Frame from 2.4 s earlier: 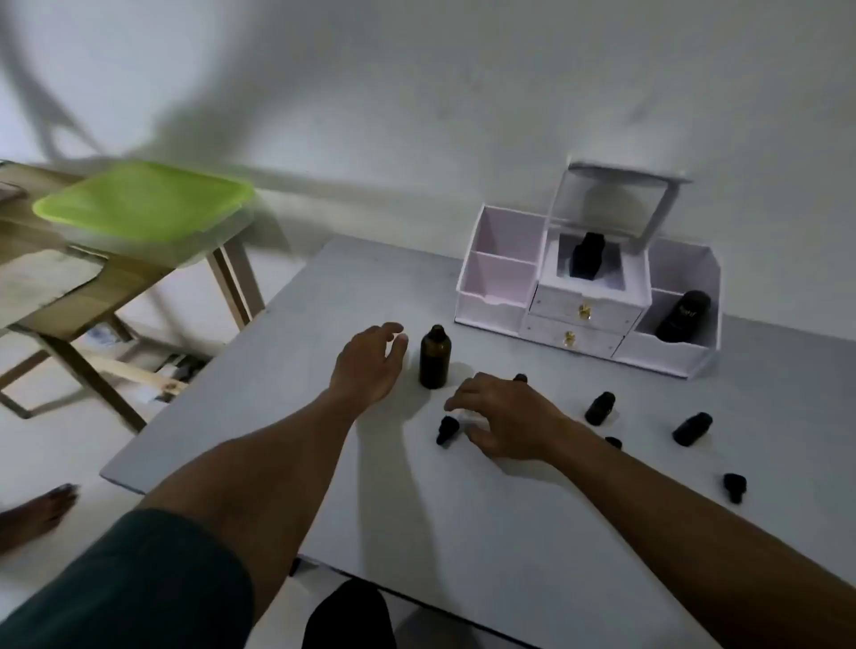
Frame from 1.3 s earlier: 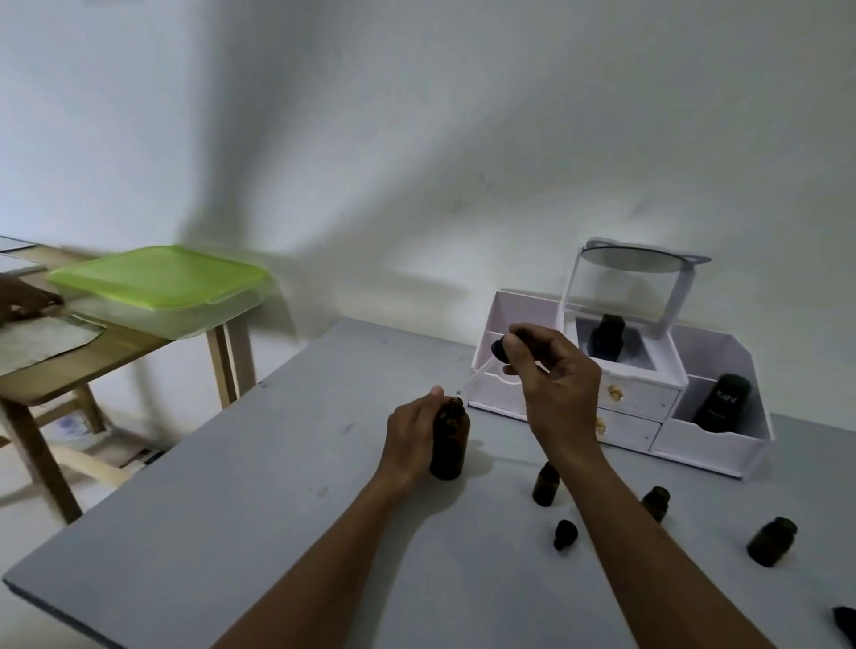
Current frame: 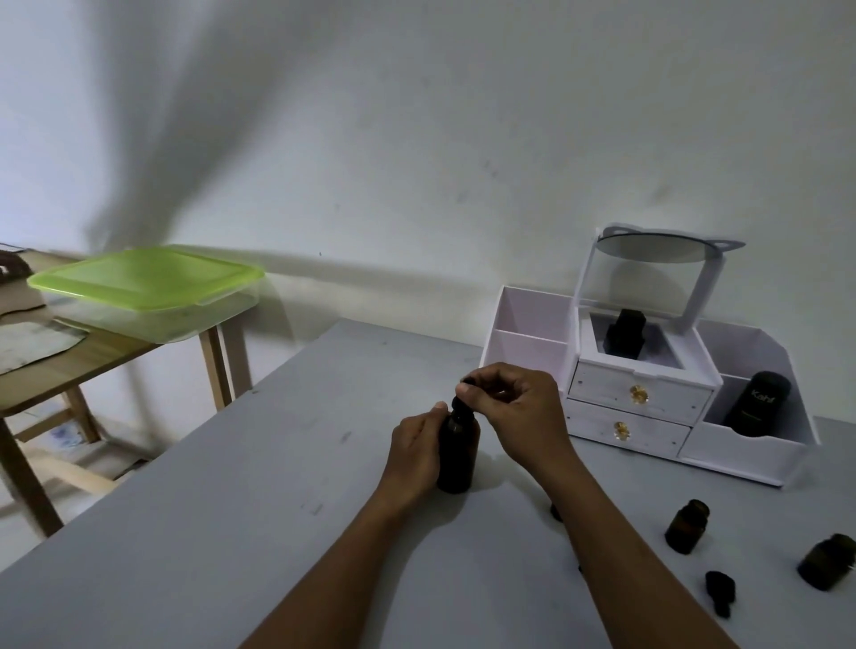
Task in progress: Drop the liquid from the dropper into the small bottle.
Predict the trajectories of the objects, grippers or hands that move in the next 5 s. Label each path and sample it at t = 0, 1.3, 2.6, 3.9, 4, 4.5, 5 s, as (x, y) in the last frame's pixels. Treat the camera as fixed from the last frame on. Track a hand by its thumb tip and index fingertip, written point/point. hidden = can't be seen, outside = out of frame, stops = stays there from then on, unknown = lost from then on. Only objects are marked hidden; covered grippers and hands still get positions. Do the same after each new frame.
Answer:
long glass dropper with black cap: (463, 405) (466, 391) (651, 412) (625, 431) (623, 432) (628, 365) (527, 339)
left hand: (436, 400)/(460, 424) (446, 406)/(466, 403) (573, 491)/(559, 443) (575, 497)/(566, 458) (575, 497)/(566, 458) (535, 492)/(528, 458) (455, 445)/(435, 407)
right hand: (462, 387)/(463, 385) (464, 375)/(464, 370) (658, 394)/(658, 386) (627, 413)/(631, 407) (626, 415)/(628, 407) (634, 343)/(642, 334) (534, 321)/(537, 314)

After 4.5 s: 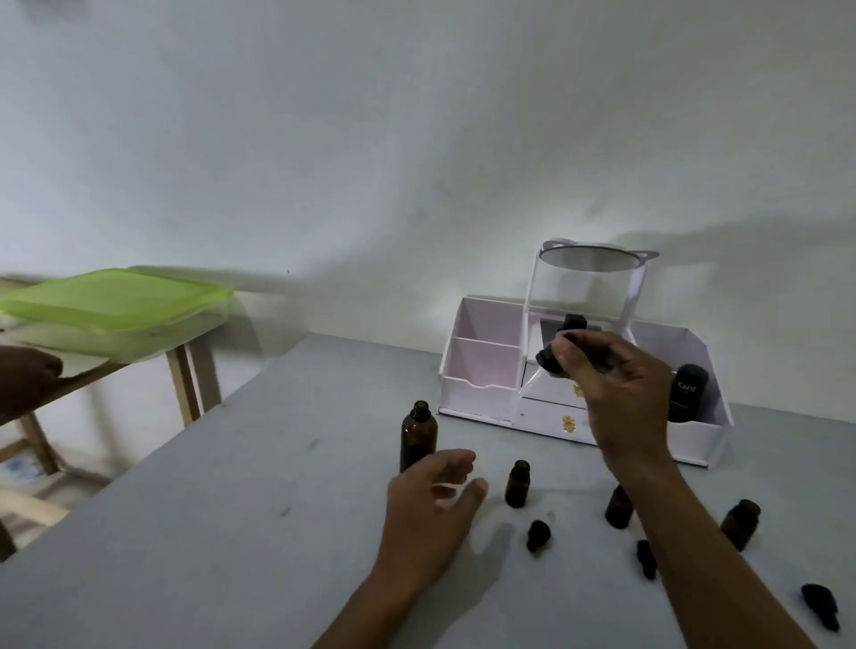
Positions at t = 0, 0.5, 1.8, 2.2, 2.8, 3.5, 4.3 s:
long glass dropper with black cap: (550, 359) (468, 340) (419, 410) (418, 406) (479, 316) (569, 393) (558, 404)
left hand: (483, 478)/(476, 449) (411, 441)/(393, 409) (418, 445)/(400, 412) (419, 446)/(401, 412) (427, 458)/(422, 437) (523, 473)/(507, 435) (522, 481)/(510, 445)
right hand: (557, 340)/(560, 331) (474, 324)/(475, 318) (418, 388)/(416, 390) (421, 384)/(416, 385) (483, 297)/(482, 291) (572, 376)/(572, 368) (561, 388)/(562, 383)

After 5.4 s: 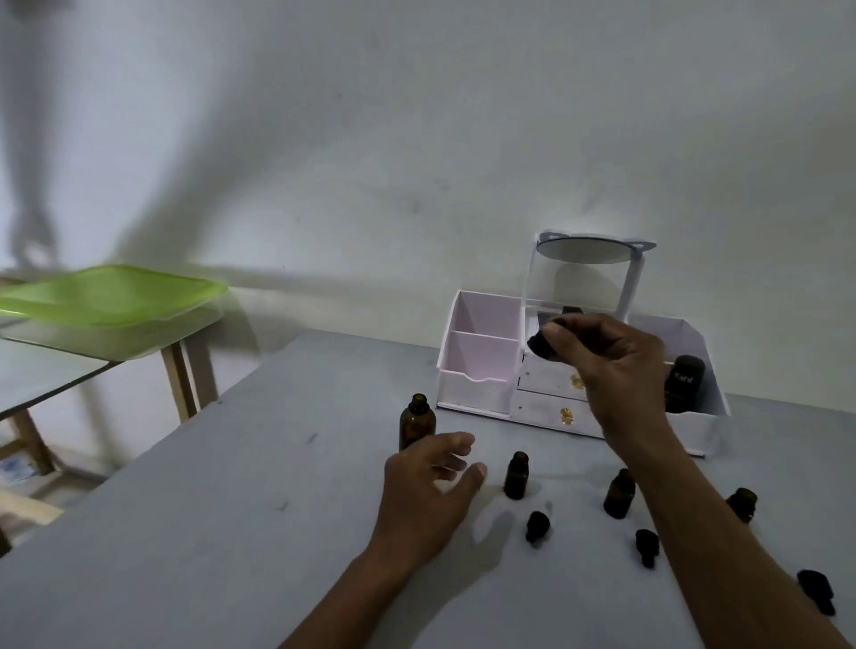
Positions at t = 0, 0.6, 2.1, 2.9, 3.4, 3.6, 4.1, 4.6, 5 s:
long glass dropper with black cap: (542, 345) (458, 332) (428, 357) (575, 369) (572, 391) (561, 395) (562, 398) (560, 401) (572, 367)
left hand: (482, 465)/(472, 434) (428, 434)/(400, 399) (432, 442)/(408, 407) (519, 488)/(497, 444) (538, 477)/(512, 434) (531, 477)/(510, 437) (523, 478)/(511, 439) (523, 478)/(513, 440) (513, 472)/(498, 434)
right hand: (547, 329)/(551, 319) (464, 318)/(461, 311) (428, 339)/(427, 341) (582, 353)/(582, 345) (578, 373)/(577, 369) (565, 378)/(566, 372) (566, 382)/(567, 377) (563, 385)/(565, 378) (579, 351)/(580, 340)

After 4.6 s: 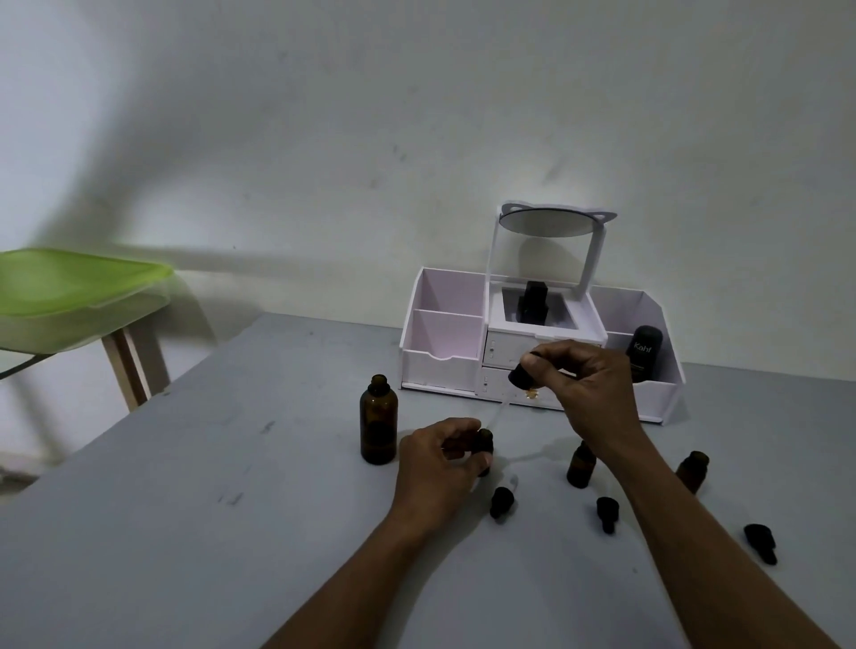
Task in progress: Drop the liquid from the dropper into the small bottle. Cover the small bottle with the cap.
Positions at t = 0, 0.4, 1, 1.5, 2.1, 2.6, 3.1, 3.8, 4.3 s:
long glass dropper with black cap: (523, 376) (533, 340) (430, 303) (406, 314) (380, 383) stops
short black dropper cap: (502, 502) (502, 502) (502, 502) (502, 502) (502, 502) (502, 502) (517, 443) (502, 410) (486, 431)
left hand: (488, 455)/(478, 417) (477, 450)/(461, 412) (385, 421)/(350, 384) (388, 428)/(366, 395) (387, 427)/(368, 396) (411, 451)/(408, 434) (481, 452)/(466, 406) (489, 460)/(481, 425) (489, 457)/(485, 429)
right hand: (526, 359)/(527, 352) (540, 324)/(541, 312) (439, 289)/(435, 282) (410, 300)/(409, 295) (376, 368)/(379, 359) (499, 463)/(479, 448) (509, 455)/(501, 433) (503, 406)/(500, 393) (475, 436)/(485, 418)

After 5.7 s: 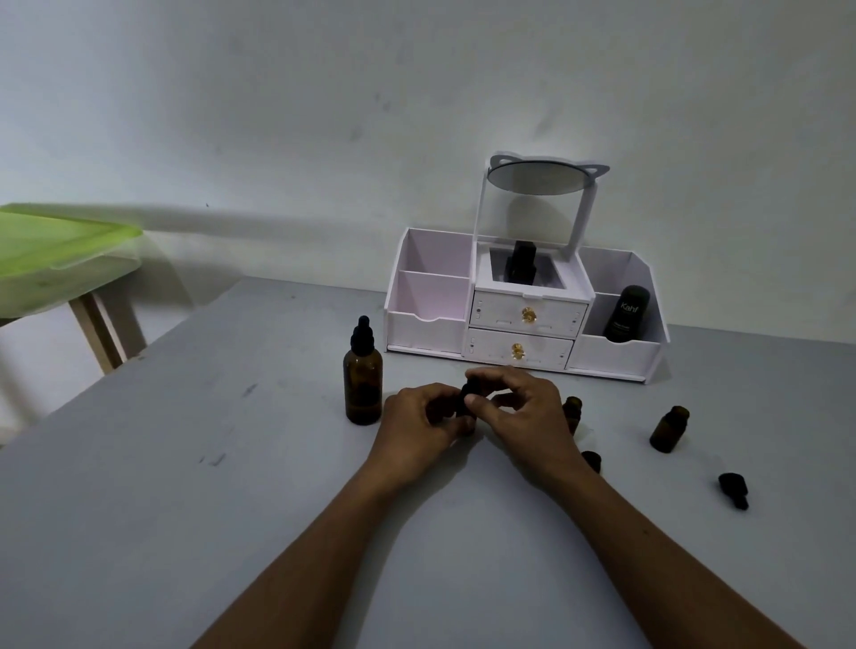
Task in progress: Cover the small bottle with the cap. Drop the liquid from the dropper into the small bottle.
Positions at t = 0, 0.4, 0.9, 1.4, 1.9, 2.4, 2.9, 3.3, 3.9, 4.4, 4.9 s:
long glass dropper with black cap: (362, 339) (362, 339) (362, 339) (362, 339) (362, 339) (360, 343) (363, 342) (365, 282) (539, 256) (638, 329) (625, 347)
left hand: (475, 415)/(468, 387) (474, 416)/(467, 387) (474, 413)/(468, 385) (475, 414)/(473, 387) (351, 374)/(327, 350) (379, 382)/(353, 350) (379, 385)/(353, 351) (376, 378)/(349, 351) (500, 420)/(490, 389) (586, 418)/(555, 380) (590, 428)/(567, 393)
right hand: (469, 397)/(468, 369) (467, 397)/(470, 378) (466, 397)/(471, 375) (465, 402)/(472, 374) (371, 328)/(377, 297) (352, 324)/(356, 318) (355, 322)/(357, 322) (353, 263)/(358, 265) (545, 232)/(549, 229) (644, 311)/(646, 306) (632, 327)/(632, 322)

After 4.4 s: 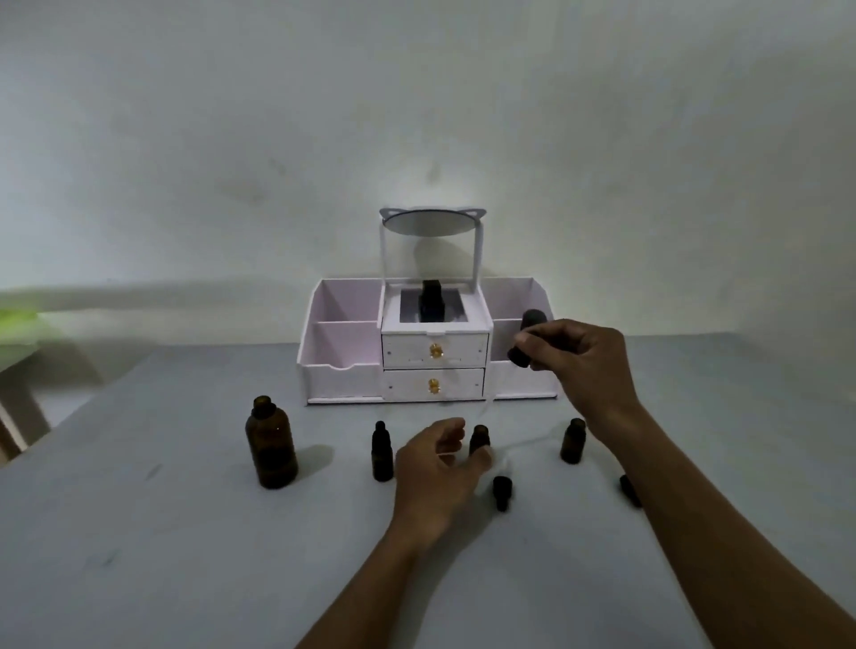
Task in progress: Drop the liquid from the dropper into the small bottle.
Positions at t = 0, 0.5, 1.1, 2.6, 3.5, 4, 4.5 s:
long glass dropper with black cap: (520, 355) (516, 372) (508, 373) (294, 328) (262, 405) (263, 404) (249, 342)
left hand: (489, 445)/(462, 412) (496, 454)/(475, 422) (487, 452)/(480, 425) (271, 445)/(246, 424) (270, 443)/(251, 421) (271, 444)/(251, 422) (262, 443)/(240, 428)
right hand: (519, 339)/(521, 333) (515, 354)/(516, 348) (504, 351)/(506, 348) (292, 312)/(290, 307) (249, 389)/(254, 386) (251, 388)/(255, 388) (232, 327)/(242, 327)

